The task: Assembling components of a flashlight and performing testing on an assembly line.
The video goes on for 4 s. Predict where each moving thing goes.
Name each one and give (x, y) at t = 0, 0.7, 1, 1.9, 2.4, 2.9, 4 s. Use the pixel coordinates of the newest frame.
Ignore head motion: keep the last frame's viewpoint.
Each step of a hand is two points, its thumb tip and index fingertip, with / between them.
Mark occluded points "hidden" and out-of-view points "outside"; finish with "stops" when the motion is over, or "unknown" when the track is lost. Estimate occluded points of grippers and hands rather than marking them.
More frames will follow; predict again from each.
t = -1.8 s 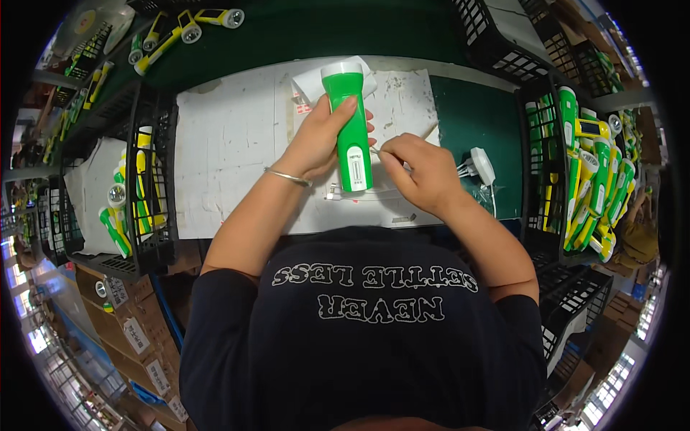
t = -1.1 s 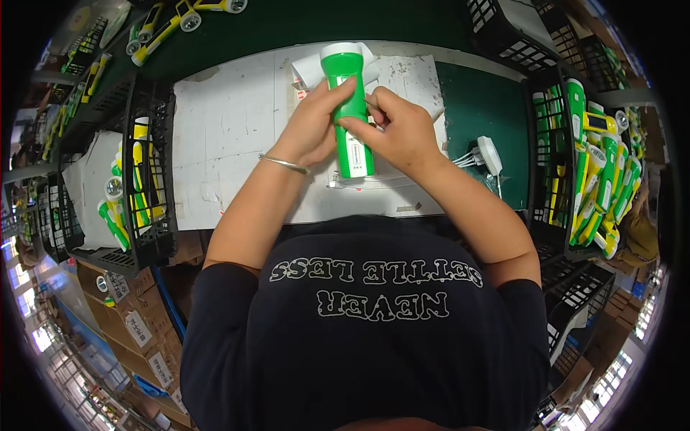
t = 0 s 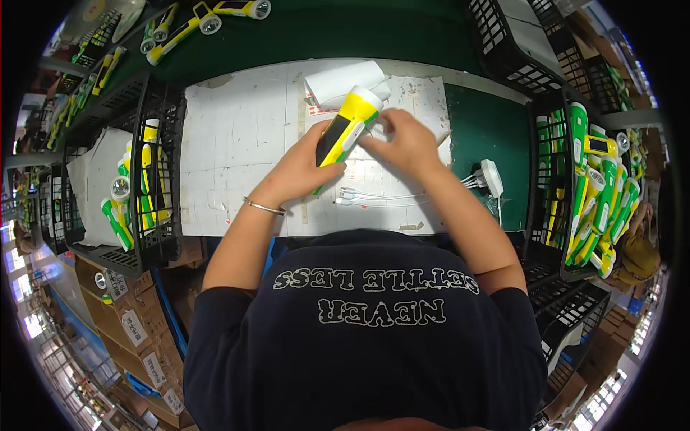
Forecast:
green and yellow flashlight: (344, 131) (366, 125) (368, 125) (197, 127) (120, 160) hidden hidden
green and yellow flashlight: (206, 17) (206, 17) (206, 17) (206, 17) (206, 17) outside (371, 125)
white charging cable: (415, 145) (427, 139) (424, 139) (393, 166) (381, 162) (404, 178) (404, 178)
thin metal tool: hidden hidden hidden (410, 152) (404, 150) (389, 175) (415, 187)
left hand: (343, 169)/(337, 128) (367, 164)/(355, 116) (363, 159)/(355, 110) (168, 199)/(234, 104) (135, 180)/(113, 162) (259, 23)/outside (365, 97)/(385, 109)
right hand: (371, 138)/(381, 120) (393, 131)/(395, 137) (391, 130)/(396, 140) (392, 154)/(399, 148) (385, 153)/(387, 148) (372, 182)/(375, 172) (401, 191)/(399, 188)

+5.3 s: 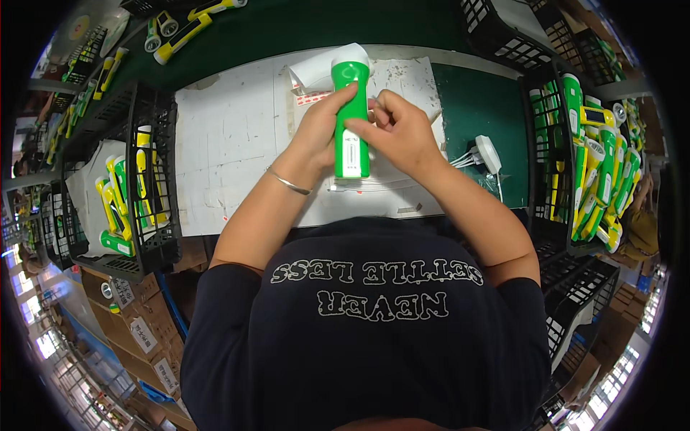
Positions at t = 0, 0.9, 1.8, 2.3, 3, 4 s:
green and yellow flashlight: (350, 116) (364, 126) (333, 123) (354, 109) (314, 104) (319, 118)
white charging cable: (404, 172) (404, 172) (403, 124) (406, 124) (403, 133) (389, 161)
thin metal tool: (377, 113) hidden hidden hidden hidden (377, 154)
left hand: (350, 84)/(366, 96) (336, 164)/(343, 126) (341, 145)/(343, 122) (357, 145)/(341, 105) (331, 122)/(309, 101) (334, 148)/(341, 112)
right hand: (351, 123)/(386, 127) (402, 138)/(388, 94) (376, 117)/(374, 118) (377, 122)/(382, 129) (376, 135)/(382, 141) (364, 165)/(372, 157)

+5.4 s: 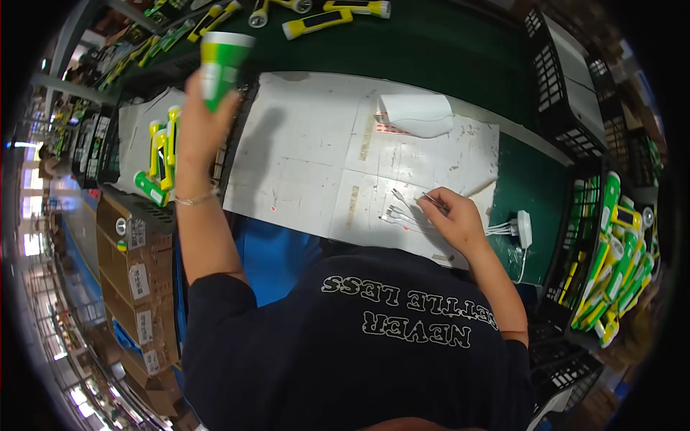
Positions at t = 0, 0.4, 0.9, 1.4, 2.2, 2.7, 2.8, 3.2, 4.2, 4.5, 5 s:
green and yellow flashlight: (219, 81) (176, 144) hidden hidden hidden hidden hidden hidden hidden hidden hidden
green and yellow flashlight: (317, 23) (317, 23) (331, 13) (415, 71) (432, 153) (427, 154) (428, 160) (416, 152) (407, 172) (386, 159) (403, 161)
white charging cable: (425, 211) (432, 195) (445, 214) (445, 214) (445, 214) (445, 214) (445, 214) (445, 214) (445, 214) (445, 214) (457, 180)
thin metal tool: (436, 203) (428, 193) (435, 206) (472, 168) (443, 193) (445, 185) hidden hidden hidden hidden hidden
left hand: (238, 100)/(220, 77) (184, 135)/(172, 129) (298, 47)/(291, 26) (356, 80)/(374, 55) (427, 121)/(441, 143) (432, 126)/(437, 138) (431, 127)/(438, 140) (403, 103)/(427, 127) (364, 197)/(373, 171) (374, 195)/(382, 153) (404, 191)/(399, 148)
right hand: (421, 206)/(425, 204) (417, 200)/(421, 197) (423, 209)/(427, 205) (474, 139)/(444, 145) (433, 195)/(421, 198) (442, 187)/(447, 183) (435, 189)/(442, 187) (405, 228)/(429, 227) (438, 196)/(439, 147) (402, 187)/(411, 164) (437, 170)/(432, 164)

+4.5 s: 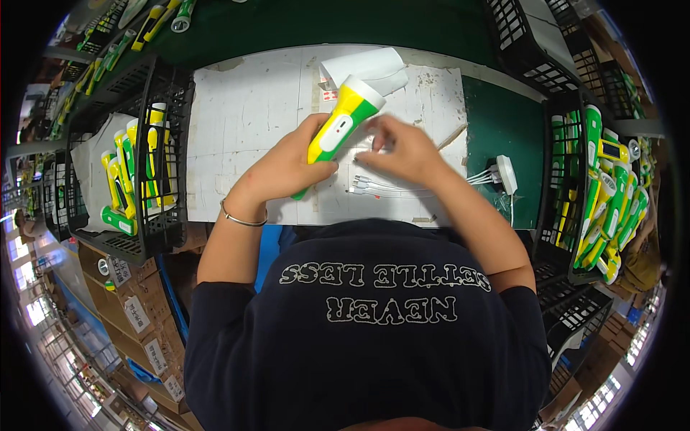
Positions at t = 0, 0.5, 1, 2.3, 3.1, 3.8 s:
green and yellow flashlight: (337, 129) (357, 127) (379, 119) (505, 166) (104, 174) (120, 217)
white charging cable: (404, 184) (424, 137) (424, 133) (491, 200) (420, 155) (420, 155)
left hand: (334, 170)/(335, 123) (366, 159)/(354, 113) (367, 153)/(365, 100) (457, 175)/(482, 134) (112, 153)/(101, 162) outside
right hand: (365, 154)/(371, 128) (399, 130)/(393, 124) (399, 132)/(399, 133) (531, 172)/(520, 141) (411, 197)/(402, 188) (387, 171)/(383, 162)

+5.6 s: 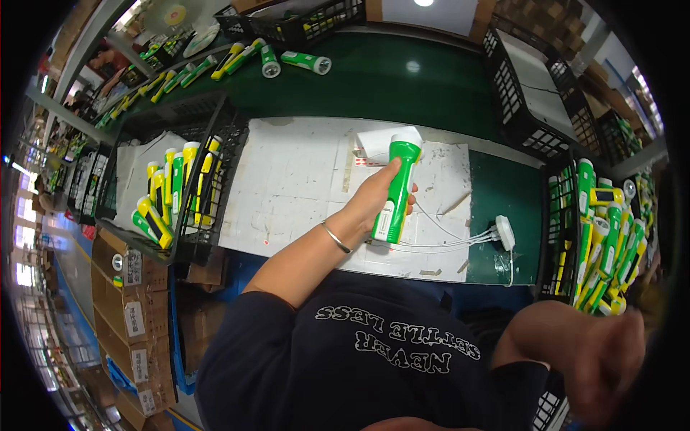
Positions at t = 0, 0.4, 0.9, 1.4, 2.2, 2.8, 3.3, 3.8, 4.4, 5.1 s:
green and yellow flashlight: (397, 187) (405, 189) (390, 192) (407, 197) (373, 180) (400, 177) (333, 139) (176, 170) hidden hidden
green and yellow flashlight: (306, 62) (306, 62) (306, 62) (306, 62) (306, 62) (306, 62) (306, 62) (306, 62) (331, 64) (387, 171)
white charging cable: (440, 225) (440, 225) (440, 225) (440, 225) (424, 197) (439, 197) (436, 212) (418, 204) (447, 232) (447, 232)
thin metal tool: hidden (436, 219) hidden hidden (405, 182) hidden hidden hidden (414, 230) (404, 256)
left hand: (398, 161)/(413, 173) (406, 166)/(415, 174) (379, 155)/(397, 166) (408, 212)/(405, 186) (374, 208)/(369, 184) (386, 208)/(384, 168) (332, 166)/(307, 132) (181, 177)/(166, 171) (327, 69)/(338, 56) (387, 145)/(401, 159)

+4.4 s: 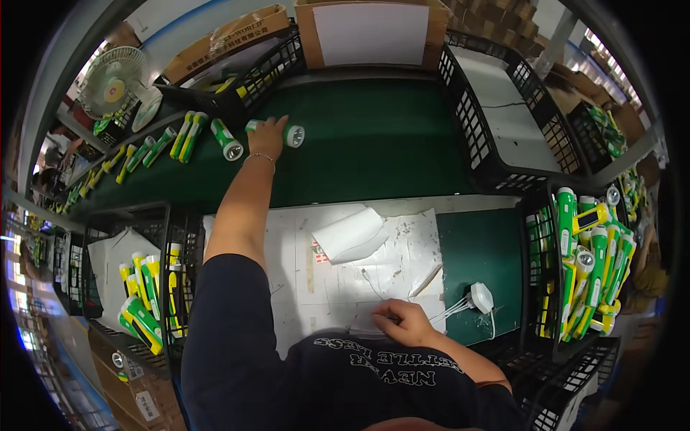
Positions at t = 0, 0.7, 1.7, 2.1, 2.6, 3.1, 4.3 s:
green and yellow flashlight: (275, 131) (353, 283) (375, 318) (382, 353) (376, 354) (380, 353) (343, 326)
thin metal tool: (388, 316) (381, 342) hidden hidden hidden hidden hidden
left hand: (273, 136)/(282, 118) (346, 239)/(364, 247) (370, 283)/(386, 286) (378, 287)/(393, 278) (382, 299)/(398, 281) (380, 303)/(395, 292) (329, 275)/(348, 270)
right hand: (377, 321)/(375, 314) (367, 349)/(366, 344) (371, 342)/(366, 334) (375, 376)/(362, 370) (357, 371)/(354, 367) (361, 370)/(356, 365) (357, 349)/(382, 345)

